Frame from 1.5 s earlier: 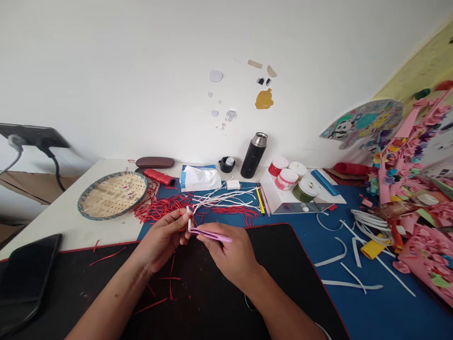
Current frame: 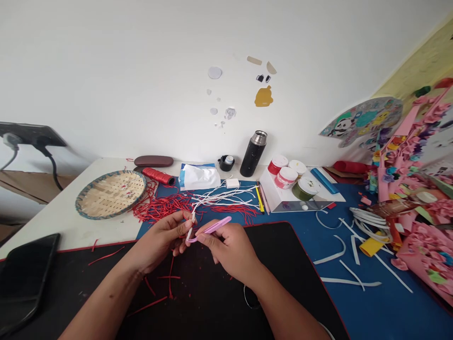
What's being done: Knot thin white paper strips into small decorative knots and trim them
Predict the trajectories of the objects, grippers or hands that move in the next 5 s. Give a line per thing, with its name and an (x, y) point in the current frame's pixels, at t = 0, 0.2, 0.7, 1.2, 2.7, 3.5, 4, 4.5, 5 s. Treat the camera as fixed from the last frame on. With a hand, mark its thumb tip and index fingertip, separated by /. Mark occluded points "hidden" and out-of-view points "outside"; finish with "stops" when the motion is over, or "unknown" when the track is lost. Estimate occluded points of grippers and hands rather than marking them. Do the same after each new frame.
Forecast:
pink tweezers: (211, 229) (212, 227) (212, 226) (212, 226) (208, 236) (211, 228) (211, 227) (209, 234) (209, 238)

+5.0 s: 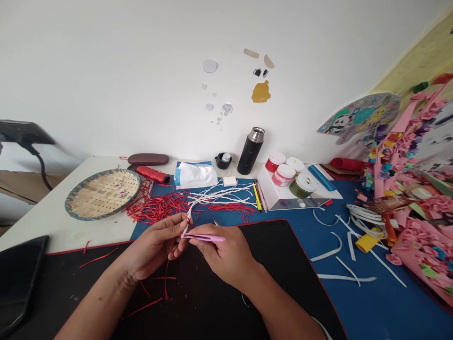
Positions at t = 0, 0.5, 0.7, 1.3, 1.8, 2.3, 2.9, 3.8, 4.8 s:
pink tweezers: (205, 238) (203, 240) (204, 238) (203, 238) (208, 225) (205, 228) (200, 221) (190, 235) (200, 258)
left hand: (191, 223)/(189, 228) (191, 223)/(190, 227) (190, 225)/(190, 227) (191, 224)/(191, 227) (192, 229)/(191, 229) (192, 242)/(191, 232) (192, 235)/(186, 228) (186, 223)/(183, 223) (188, 223)/(186, 223)
right hand: (191, 238)/(182, 239) (190, 240)/(183, 240) (191, 239)/(183, 240) (191, 239)/(184, 242) (193, 231)/(196, 240) (194, 230)/(202, 240) (196, 224)/(199, 234) (190, 238)/(186, 245) (185, 241)/(189, 256)

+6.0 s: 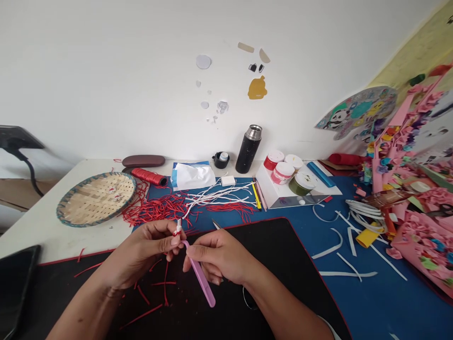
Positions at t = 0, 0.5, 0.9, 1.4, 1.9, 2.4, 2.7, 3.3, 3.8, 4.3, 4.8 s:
pink tweezers: (199, 273) (197, 268) (193, 240) (195, 246) (205, 236) (206, 229) (203, 232) (205, 227) (200, 231) (201, 228) (212, 216)
white paper strip knot with red string: (178, 232) (183, 224) (171, 208) (180, 213) (181, 216) (184, 223) (181, 227) (181, 240) (182, 245) (184, 240) (181, 216)
left hand: (183, 239)/(182, 240) (188, 231)/(185, 233) (177, 217)/(175, 214) (180, 222)/(184, 217) (189, 227)/(185, 223) (185, 228)/(188, 228) (183, 230)/(183, 228) (184, 244)/(184, 246) (184, 248)/(184, 250) (191, 242)/(187, 249) (185, 222)/(181, 221)
right hand: (182, 248)/(184, 271) (188, 236)/(183, 255) (194, 235)/(187, 224) (193, 238)/(183, 226) (196, 235)/(184, 229) (193, 233)/(185, 235) (192, 236)/(182, 238) (191, 234)/(195, 244) (188, 234)/(204, 246) (191, 231)/(205, 244) (202, 220)/(197, 224)

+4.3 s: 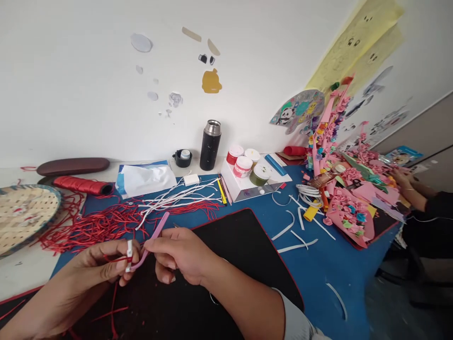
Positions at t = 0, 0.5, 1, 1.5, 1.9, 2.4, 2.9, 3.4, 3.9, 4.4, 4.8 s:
pink tweezers: (154, 238) (168, 222) (161, 238) (166, 239) (166, 237) (166, 237) (163, 237) (162, 236) (162, 235) (161, 234) (164, 229)
white paper strip knot with red string: (130, 257) (128, 229) (128, 231) (132, 232) (133, 232) (132, 232) (127, 235) (127, 236) (130, 238) (133, 240) (136, 244)
left hand: (136, 258)/(136, 266) (133, 235)/(130, 234) (129, 236)/(136, 233) (132, 235)/(136, 233) (133, 236)/(136, 234) (133, 236)/(136, 235) (130, 239)/(136, 236) (130, 241)/(135, 239) (131, 243)/(133, 244) (135, 246)/(138, 244) (136, 251)/(137, 246)
right hand: (137, 244)/(160, 255) (153, 229)/(151, 234) (147, 244)/(135, 235) (149, 245)/(136, 239) (147, 245)/(138, 252) (149, 244)/(137, 243) (148, 244)/(135, 238) (147, 243)/(136, 245) (146, 246)/(134, 247) (147, 245)/(138, 244) (146, 235)/(151, 247)

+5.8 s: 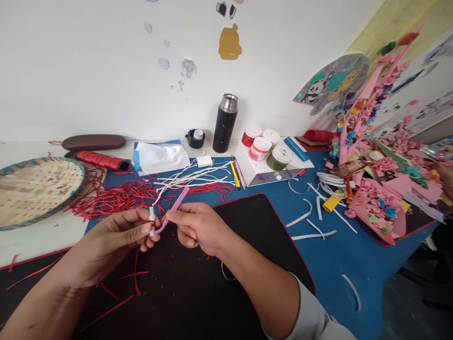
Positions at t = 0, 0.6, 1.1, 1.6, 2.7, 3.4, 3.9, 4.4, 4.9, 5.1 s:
pink tweezers: (173, 209) (173, 210) (170, 204) (163, 219) (166, 255) (183, 241) (180, 239) (164, 236) (166, 240) (166, 239)
white paper strip knot with red string: (152, 221) (150, 224) (148, 216) (145, 213) (145, 216) (151, 222) (141, 211) (145, 206) (159, 213) (158, 214)
left hand: (154, 229)/(154, 224) (156, 232)/(159, 227) (156, 225)/(155, 221) (151, 222)/(151, 218) (146, 221)/(150, 218) (155, 225)/(159, 226) (146, 213)/(150, 212) (150, 207)/(146, 208) (163, 214)/(157, 215) (165, 215)/(157, 215)
right hand: (158, 210)/(177, 223) (161, 212)/(172, 225) (164, 208)/(169, 220) (168, 219)/(163, 216) (144, 241)/(155, 251) (157, 225)/(169, 244) (160, 217)/(163, 245) (164, 221)/(162, 225) (166, 218)/(168, 221) (165, 218)/(166, 220)

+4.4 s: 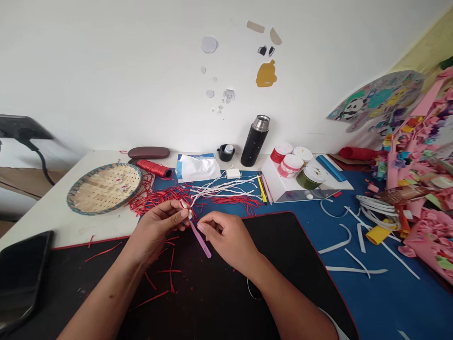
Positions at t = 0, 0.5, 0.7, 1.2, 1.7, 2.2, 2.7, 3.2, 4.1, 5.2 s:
white paper strip knot with red string: (188, 210) (196, 218) (196, 218) (197, 219) (198, 224) (197, 222) (198, 219) stops
left hand: (192, 211)/(187, 211) (201, 219)/(195, 219) (202, 220)/(195, 219) (203, 222)/(195, 220) (202, 225)/(197, 227) (203, 225)/(199, 223) (202, 222)/(198, 219) (202, 223)/(197, 220) (204, 222)/(199, 221) (202, 216)/(197, 220)

